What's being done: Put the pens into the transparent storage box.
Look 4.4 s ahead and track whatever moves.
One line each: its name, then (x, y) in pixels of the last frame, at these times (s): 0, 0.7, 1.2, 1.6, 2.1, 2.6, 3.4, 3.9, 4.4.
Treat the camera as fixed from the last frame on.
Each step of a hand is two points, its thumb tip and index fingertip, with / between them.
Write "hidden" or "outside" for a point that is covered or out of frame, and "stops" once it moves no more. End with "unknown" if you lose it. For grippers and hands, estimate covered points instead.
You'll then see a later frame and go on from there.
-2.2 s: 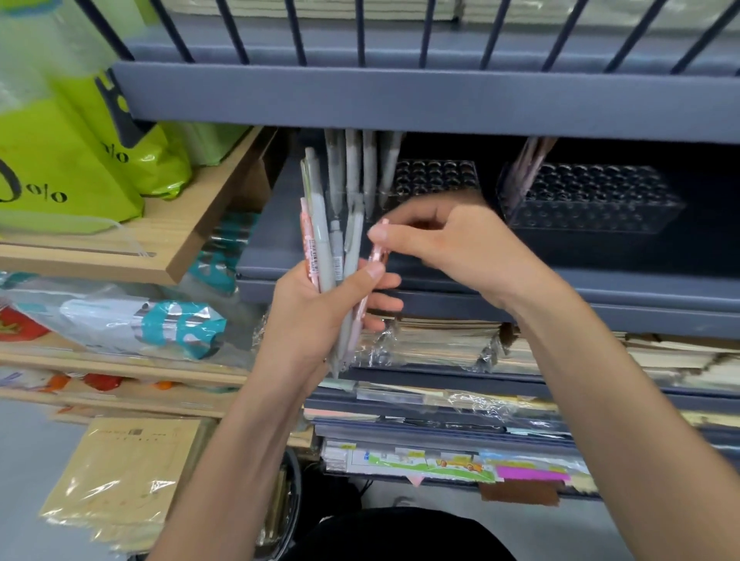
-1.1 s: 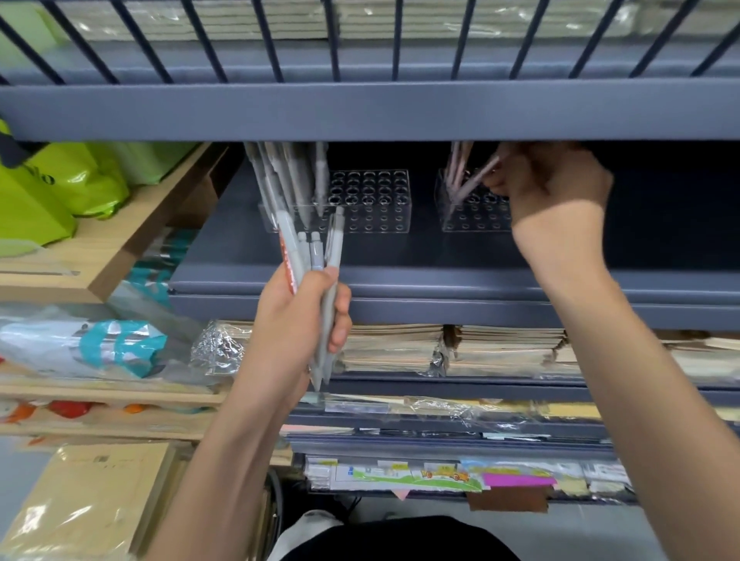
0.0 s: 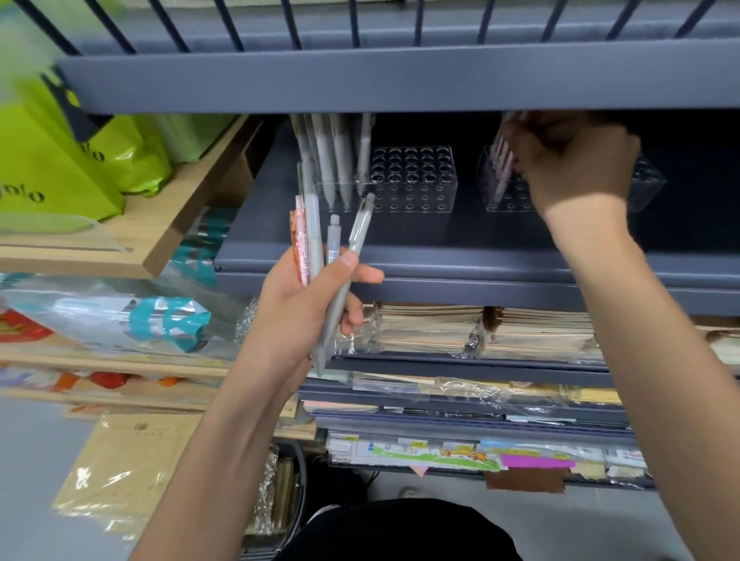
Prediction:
bunch of grey and pink pens: (323, 260) (303, 253) (274, 256) (260, 261) (271, 272) (248, 285) (247, 285) (251, 287) (292, 283)
grey pen: (347, 272) (356, 240) (389, 155) (366, 157) (362, 161) stops
grey pen: (333, 243) (321, 246) (292, 245) (278, 250) (288, 286) (266, 302) (262, 305) (264, 309) (319, 307)
grey pen: (313, 237) (301, 229) (270, 235) (254, 240) (268, 247) (246, 262) (246, 262) (251, 263) (293, 271)
pink pen with orange clip: (299, 243) (286, 244) (257, 246) (242, 251) (255, 258) (232, 273) (228, 270) (233, 274) (278, 267)
left hand: (351, 250)/(351, 259) (342, 250)/(341, 252) (308, 247)/(306, 256) (293, 250)/(287, 255) (285, 258)/(289, 268) (264, 274)/(267, 284) (263, 270)/(269, 276) (265, 275)/(274, 286) (321, 282)/(328, 286)
right hand: (514, 117)/(522, 136) (376, 179)/(376, 194) (413, 137)/(412, 130) (378, 120)/(378, 128) (362, 127)/(373, 134) (357, 136)/(369, 142) (365, 105)/(382, 106) (379, 111)/(383, 129) (327, 257)/(331, 256)

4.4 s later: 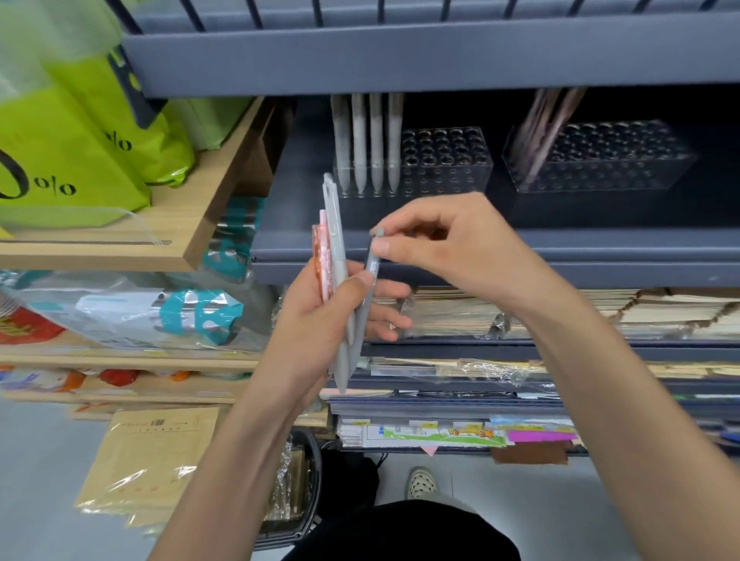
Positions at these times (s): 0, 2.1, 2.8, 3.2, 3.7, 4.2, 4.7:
bunch of grey and pink pens: (338, 273) (325, 272) (326, 283) (333, 273) (321, 266) (343, 254) hidden
grey pen: (365, 295) (404, 128) (404, 128) hidden hidden hidden hidden
grey pen: (338, 260) (350, 251) (457, 127) (418, 125) (413, 127) (406, 129) (406, 129)
grey pen: hidden (320, 277) (327, 306) (336, 288) (325, 270) (362, 272) (404, 194)
pink pen with orange clip: (323, 257) (306, 242) (318, 237) (325, 237) (309, 233) (345, 232) (358, 232)
left hand: (366, 271)/(373, 274) (337, 255)/(358, 257) (338, 250)/(349, 262) (336, 244)/(356, 252) (323, 248)/(333, 260) (353, 246)/(359, 267) (360, 244)/(382, 257)
right hand: (374, 245)/(377, 244) (421, 114)/(412, 133) (496, 117)/(507, 96) (447, 105)/(427, 109) unknown

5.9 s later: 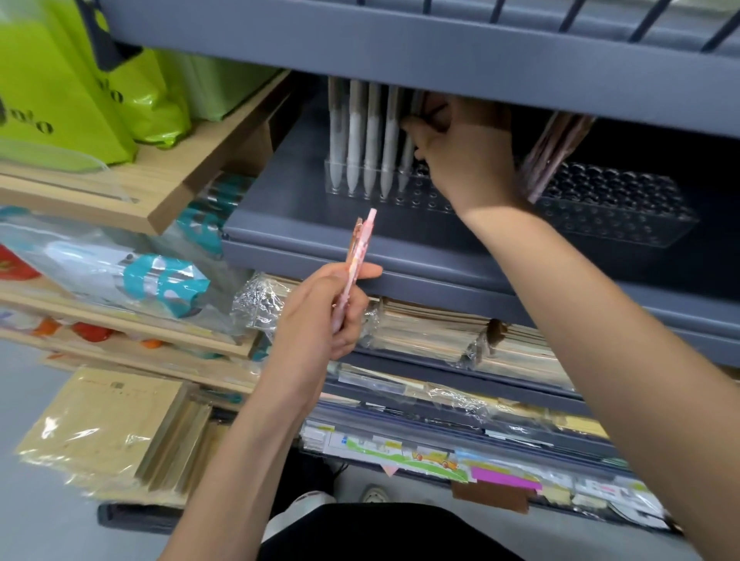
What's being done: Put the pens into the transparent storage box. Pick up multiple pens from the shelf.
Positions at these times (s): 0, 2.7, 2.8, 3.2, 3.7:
pink pen with orange clip: (354, 268) hidden (559, 158) (590, 171) hidden
left hand: (343, 277)/(382, 271) (503, 273)/(487, 250) (503, 273)/(487, 250) (490, 288)/(506, 277) (342, 541)/(346, 553)

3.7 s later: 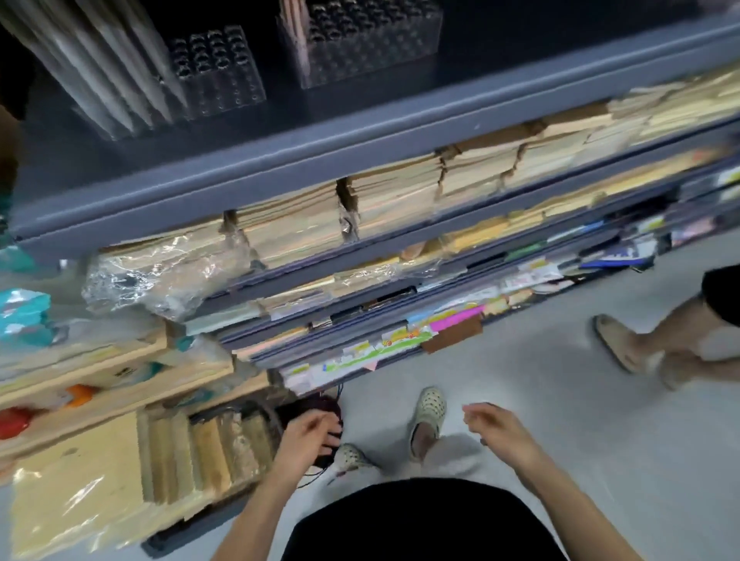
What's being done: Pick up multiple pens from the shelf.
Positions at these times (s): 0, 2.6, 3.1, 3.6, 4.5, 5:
right hand: (468, 424)/(460, 419) outside outside outside outside outside

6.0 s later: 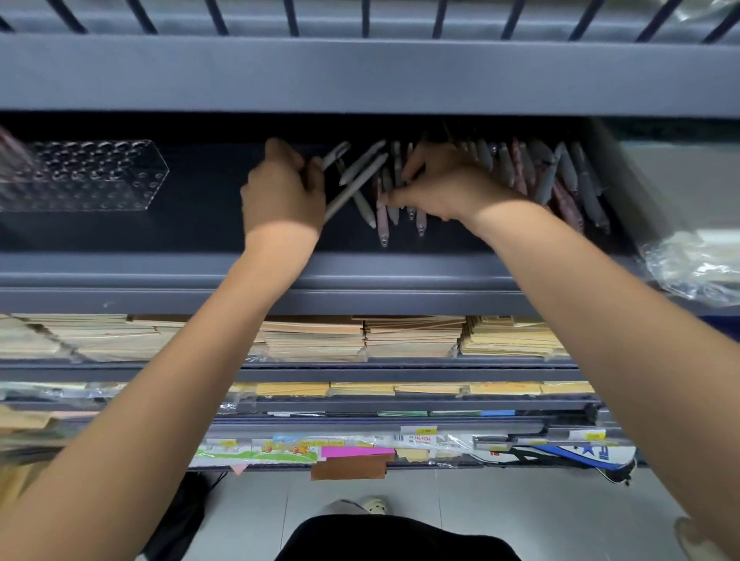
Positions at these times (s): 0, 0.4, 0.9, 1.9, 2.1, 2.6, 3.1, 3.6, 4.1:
handful of pink and grey pens: (356, 185) (358, 189) (359, 187) (359, 193) (361, 193) (359, 199) (361, 196) (359, 203) (325, 204)
left hand: (309, 155)/(295, 165) (350, 154)/(335, 176) (338, 179)/(314, 199) (325, 184)/(310, 198) (338, 197)/(317, 204) (355, 194)/(333, 222) (418, 162)/(375, 178) (402, 185)/(363, 202) (349, 192)/(334, 194)
right hand: (379, 198)/(402, 186) (391, 197)/(411, 193) (398, 188)/(405, 183) (412, 197)/(404, 190) (423, 189)/(402, 178) (416, 193)/(404, 180) (452, 178)/(446, 145) (503, 172)/(475, 164) (406, 148)/(416, 153)

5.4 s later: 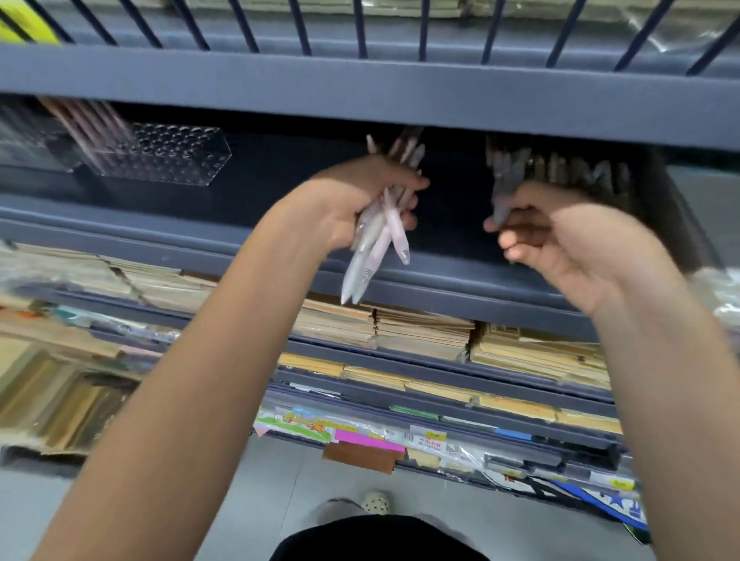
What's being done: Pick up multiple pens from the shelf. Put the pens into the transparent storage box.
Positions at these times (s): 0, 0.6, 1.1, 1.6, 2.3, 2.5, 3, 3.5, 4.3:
handful of pink and grey pens: (384, 220) (139, 514) outside outside outside outside outside outside outside
grey pen: (506, 191) (276, 396) outside outside outside outside outside outside outside
left hand: (424, 189)/(413, 184) (156, 447)/(151, 442) outside outside outside outside outside outside outside
right hand: (499, 209)/(498, 215) (285, 418)/(297, 427) outside outside outside outside outside outside outside

